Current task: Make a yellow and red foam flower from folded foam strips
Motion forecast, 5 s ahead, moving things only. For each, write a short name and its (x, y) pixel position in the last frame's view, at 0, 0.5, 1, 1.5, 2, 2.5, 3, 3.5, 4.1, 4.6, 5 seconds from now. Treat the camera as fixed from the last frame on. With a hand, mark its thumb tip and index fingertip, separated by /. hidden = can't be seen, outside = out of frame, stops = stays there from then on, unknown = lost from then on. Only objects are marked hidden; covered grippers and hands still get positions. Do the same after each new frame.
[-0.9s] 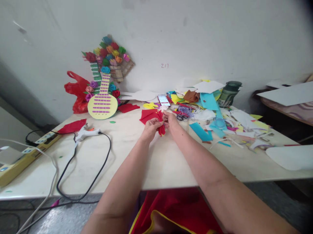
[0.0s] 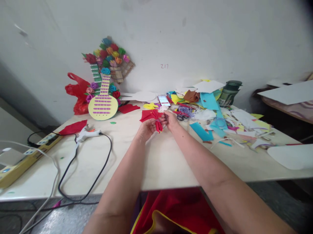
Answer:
folded red and yellow foam bundle: (158, 124) (158, 124) (153, 122) (152, 122) (152, 121) (152, 121) (152, 122) stops
pale lilac string: hidden hidden hidden hidden hidden hidden (176, 115) (159, 123) (156, 122) stops
left hand: (155, 120)/(157, 120) (159, 123)/(155, 121) (155, 123)/(152, 121) (152, 124)/(152, 120) (152, 124)/(151, 119) (152, 123)/(151, 119) (155, 121)/(152, 120) (153, 122)/(155, 120) (151, 123)/(154, 120) (151, 124)/(153, 121) (154, 125)/(154, 124)
right hand: (163, 110)/(165, 113) (166, 113)/(165, 114) (157, 115)/(156, 118) (154, 119)/(153, 122) (154, 119)/(154, 122) (158, 117)/(157, 120) (183, 108)/(182, 109) (162, 122)/(154, 117) (157, 120)/(161, 123) (161, 121)/(155, 119) (156, 124)/(156, 123)

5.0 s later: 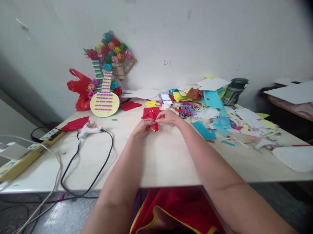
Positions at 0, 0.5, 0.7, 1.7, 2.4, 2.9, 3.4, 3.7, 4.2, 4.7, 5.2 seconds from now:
left hand: (155, 123)/(156, 121) (157, 124)/(156, 122) (157, 124)/(158, 122) (157, 124)/(155, 122) (157, 121)/(155, 117) (159, 121)/(154, 110) (157, 120)/(156, 111) (158, 122)/(157, 112) (159, 122)/(157, 124) (157, 118)/(156, 120) (157, 121)/(157, 123)
right hand: (157, 121)/(157, 121) (160, 121)/(159, 122) (160, 119)/(159, 120) (160, 120)/(159, 121) (158, 118)/(155, 120) (158, 117)/(156, 118) (158, 117)/(156, 119) (159, 117)/(157, 119) (158, 120)/(156, 120) (158, 117)/(156, 118) (167, 112)/(164, 110)

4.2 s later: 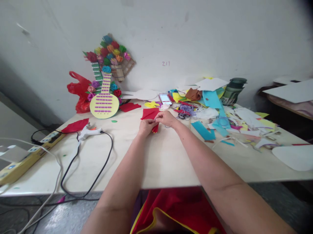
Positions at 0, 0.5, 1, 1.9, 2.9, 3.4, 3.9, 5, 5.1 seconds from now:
left hand: (158, 123)/(157, 124) (157, 119)/(156, 121) (156, 121)/(156, 124) (152, 121)/(153, 121) (154, 117)/(154, 123) (155, 118)/(155, 120) unknown
right hand: (157, 121)/(155, 121) (157, 118)/(155, 119) (166, 113)/(164, 111) (156, 123)/(152, 120) (151, 119)/(153, 121) (153, 120)/(154, 122) (154, 125)/(153, 126) stops

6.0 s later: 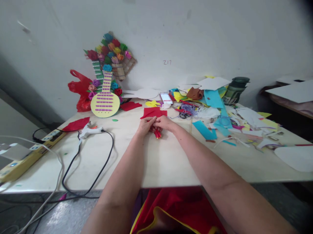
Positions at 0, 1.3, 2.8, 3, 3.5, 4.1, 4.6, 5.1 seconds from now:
folded red and yellow foam bundle: (157, 131) (167, 125) (164, 128) (163, 128) (161, 127) stops
left hand: (157, 117)/(157, 123) (148, 114)/(148, 113) (163, 124)/(163, 123) (163, 125)/(162, 125) (162, 122)/(160, 125) (161, 123)/(160, 124) (161, 123)/(162, 124) (160, 123)/(159, 125)
right hand: (154, 126)/(155, 128) (161, 120)/(167, 122) (161, 122)/(162, 125) (160, 122)/(161, 123) (159, 118)/(161, 121) (159, 120)/(162, 121) (159, 120)/(160, 119) (163, 124)/(161, 122)

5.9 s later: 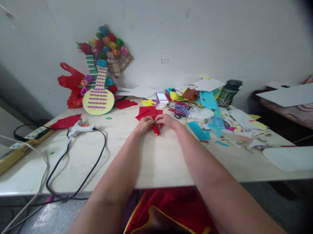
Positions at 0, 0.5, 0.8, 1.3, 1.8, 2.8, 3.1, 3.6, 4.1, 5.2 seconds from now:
folded red and yellow foam bundle: (156, 127) (154, 127) (153, 126) (153, 126) (153, 126) (150, 123) (151, 124) (149, 125) (149, 122) (156, 123)
right hand: (157, 124)/(156, 123) (157, 123)/(157, 121) (156, 123)/(157, 120) (154, 123)/(155, 123) (156, 123)/(157, 123) (159, 123)/(160, 121) (157, 122)/(159, 120) (155, 123)/(155, 123) (154, 118)/(152, 116) (155, 115)/(156, 118)

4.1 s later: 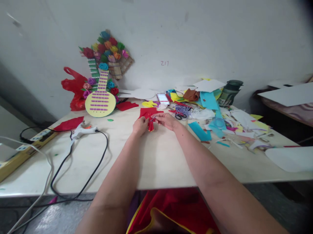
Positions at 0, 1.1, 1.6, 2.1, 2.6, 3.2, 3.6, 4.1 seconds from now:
folded red and yellow foam bundle: (150, 123) (157, 124) (161, 124) (159, 124) (158, 122) (155, 123) (155, 121) (151, 124)
left hand: (149, 119)/(146, 124) (156, 117)/(150, 122) (158, 116)/(153, 122) (156, 116)/(151, 122) (158, 120)/(153, 120) (157, 117)/(154, 121) (155, 116)/(152, 119) (155, 116)/(152, 119)
right hand: (155, 119)/(153, 118) (156, 116)/(157, 119) (157, 116)/(160, 118) (156, 116)/(160, 119) (157, 115)/(158, 118) (158, 118)/(156, 116) (157, 116)/(158, 117) (152, 123)/(154, 123)

